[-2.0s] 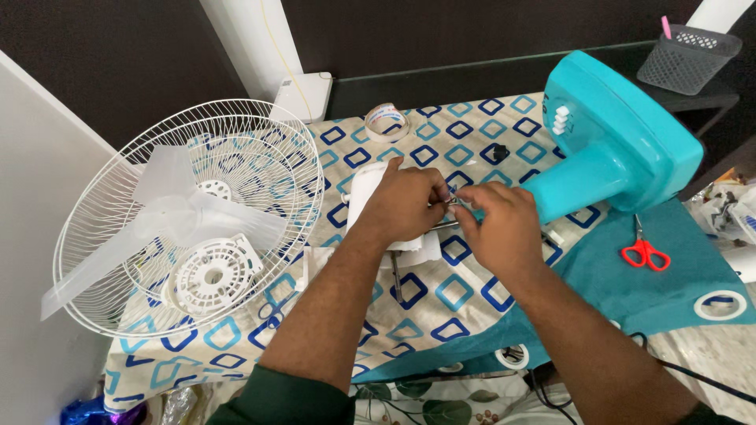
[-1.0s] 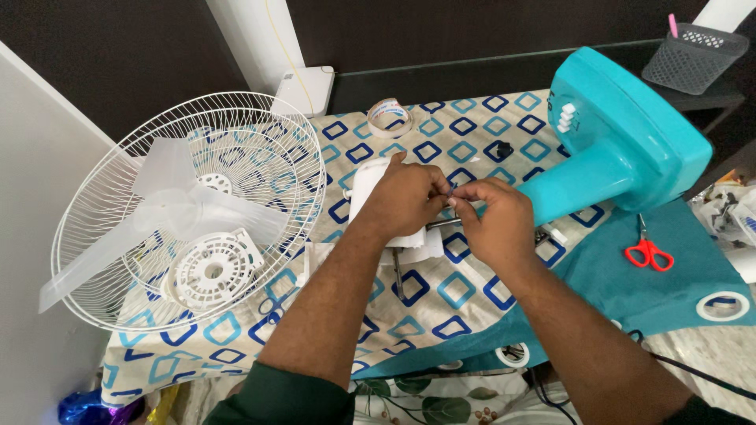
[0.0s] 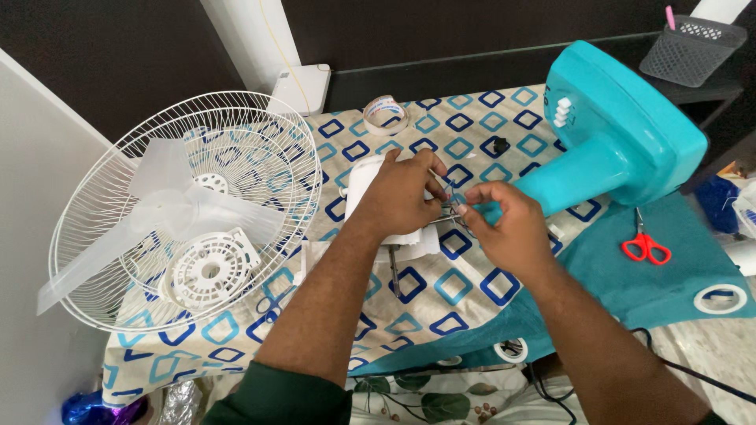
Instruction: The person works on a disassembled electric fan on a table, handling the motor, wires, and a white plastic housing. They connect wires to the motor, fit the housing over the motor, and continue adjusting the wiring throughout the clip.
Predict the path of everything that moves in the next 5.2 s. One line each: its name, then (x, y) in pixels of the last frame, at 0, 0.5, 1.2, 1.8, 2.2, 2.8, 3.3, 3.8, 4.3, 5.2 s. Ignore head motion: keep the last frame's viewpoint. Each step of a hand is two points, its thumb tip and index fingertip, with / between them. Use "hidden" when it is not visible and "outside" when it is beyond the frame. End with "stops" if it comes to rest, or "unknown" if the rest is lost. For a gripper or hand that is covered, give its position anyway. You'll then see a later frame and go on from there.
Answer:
left hand: (434, 206)/(440, 174) (439, 217)/(440, 207) (440, 206)/(439, 204) (438, 221)/(441, 210) (435, 223)/(442, 210) (442, 214)/(447, 207) (449, 211)/(446, 209) (445, 212)/(445, 207) (444, 215)/(448, 205) (445, 208)/(445, 206)
right hand: (462, 209)/(470, 196) (455, 204)/(460, 200) (455, 203)/(455, 194) (454, 201)/(459, 199) (450, 236)/(468, 220) (466, 215)/(473, 201) (466, 214)/(468, 206) (457, 210)/(461, 201) (459, 209)/(462, 204) (454, 214)/(458, 206)

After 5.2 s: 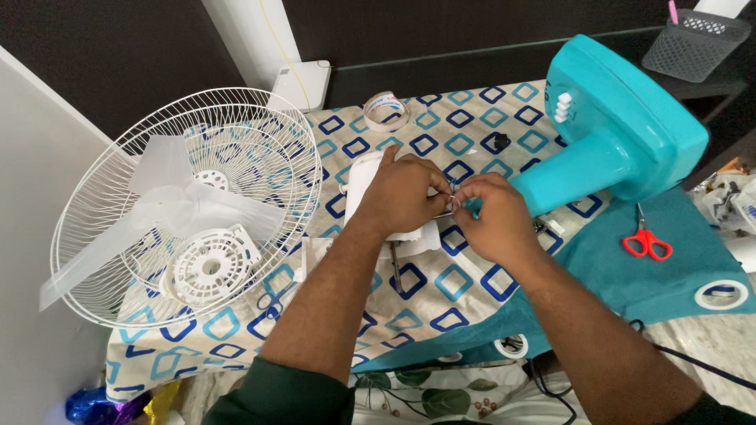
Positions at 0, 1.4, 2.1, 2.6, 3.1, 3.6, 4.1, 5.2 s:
roll of clear tape: (386, 112) (386, 112) (386, 112) (386, 112) (386, 112) (386, 112) (386, 112) (392, 87)
left hand: (444, 202)/(444, 200) (446, 202)/(445, 201) (445, 203)/(447, 200) (447, 207)/(446, 205) (446, 212)/(452, 202) (438, 210)/(452, 178) (439, 206)/(455, 155) (365, 116)/(377, 108)
right hand: (453, 208)/(457, 200) (460, 201)/(472, 181) (461, 204)/(465, 190) (457, 207)/(465, 207) (463, 248)/(472, 195) (464, 215)/(468, 202) (457, 228)/(469, 195) (447, 234)/(467, 194)

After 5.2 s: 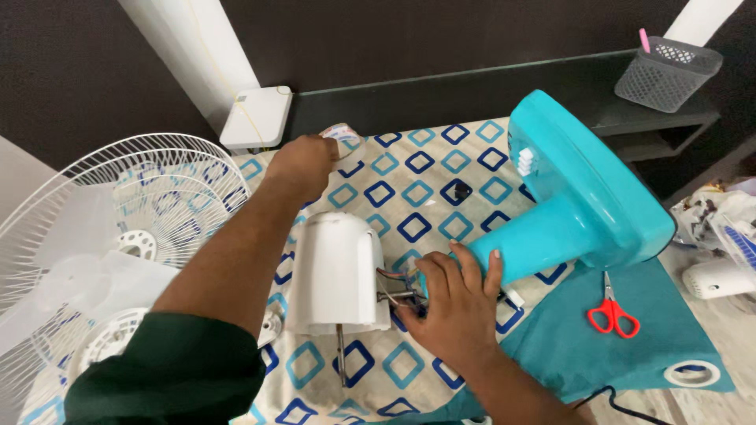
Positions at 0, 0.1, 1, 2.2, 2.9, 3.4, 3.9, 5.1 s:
roll of clear tape: (343, 141) (344, 146) (317, 206) stops
small strip of clear tape: hidden hidden hidden (427, 345) (416, 380) (437, 325) (434, 325) (422, 305)
left hand: (316, 170)/(330, 160) (326, 172)/(331, 161) (347, 181)/(367, 167) (414, 366)/(411, 360) (409, 390)/(398, 334) (389, 315)/(404, 243) (386, 310)/(391, 276) (392, 295)/(386, 285)
right hand: (403, 306)/(421, 264) (402, 303)/(421, 266) (403, 307)/(421, 274) (439, 331)/(430, 320) (424, 371)/(422, 373) (441, 328)/(437, 332) (437, 327)/(425, 333) (437, 315)/(422, 311)

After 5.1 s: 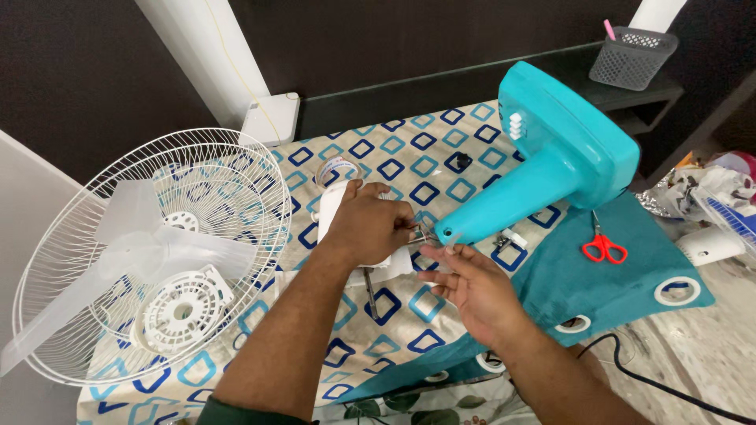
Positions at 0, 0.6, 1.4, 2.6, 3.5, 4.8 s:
thin fan motor wires: (421, 230) (421, 230) (418, 227) (413, 224) stops
small strip of clear tape: (438, 246) (438, 236) (428, 210) (417, 216) (415, 210) (412, 216)
left hand: (412, 237)/(406, 231) (411, 234)/(408, 228) (404, 231)/(403, 225) (409, 231)/(405, 227) (403, 224)/(407, 204) (404, 224)/(404, 216)
right hand: (452, 253)/(438, 251) (448, 243)/(441, 240) (429, 204)/(433, 199) (420, 217)/(418, 224) (417, 222)/(415, 221) (415, 223)/(412, 220)

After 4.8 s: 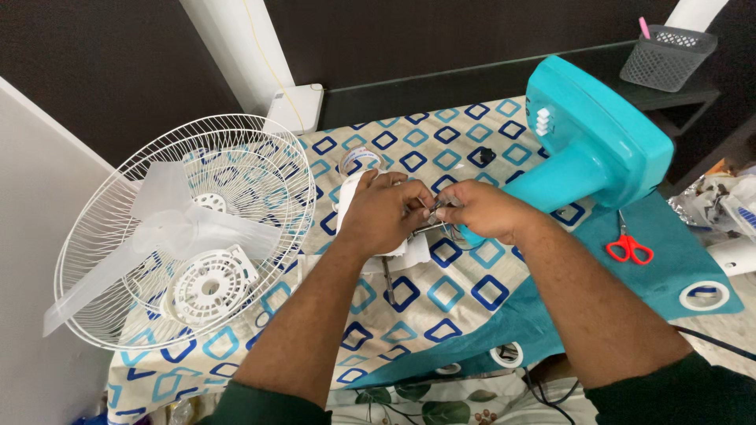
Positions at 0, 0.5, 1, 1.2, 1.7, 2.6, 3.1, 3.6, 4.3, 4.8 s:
right hand: (437, 215)/(433, 213) (435, 217)/(432, 216) (432, 214)/(431, 221) (432, 211)/(433, 220) (442, 209)/(437, 197) (440, 205)/(441, 201) (442, 211)/(438, 207) (429, 218)/(440, 197) stops

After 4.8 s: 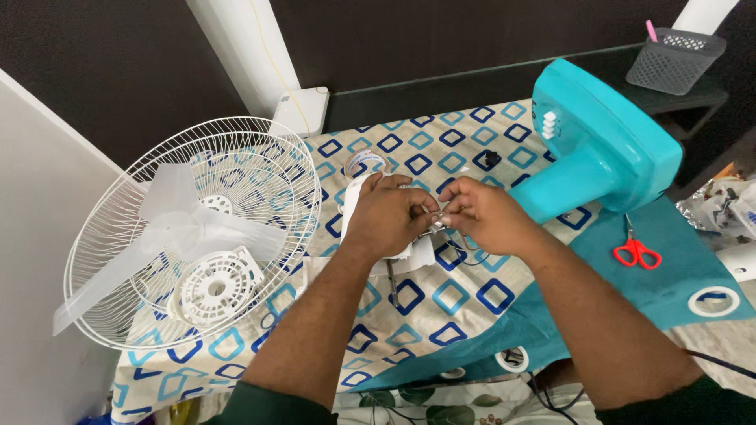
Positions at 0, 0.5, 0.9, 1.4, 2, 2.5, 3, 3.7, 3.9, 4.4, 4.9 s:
right hand: (446, 221)/(443, 203) (440, 235)/(434, 216) (440, 228)/(427, 208) (446, 209)/(440, 196) (447, 205)/(449, 190) (448, 205)/(458, 194) (446, 221)/(449, 205) (436, 223)/(446, 207) (440, 226)/(445, 222) (444, 220)/(454, 214) (442, 224)/(440, 211)

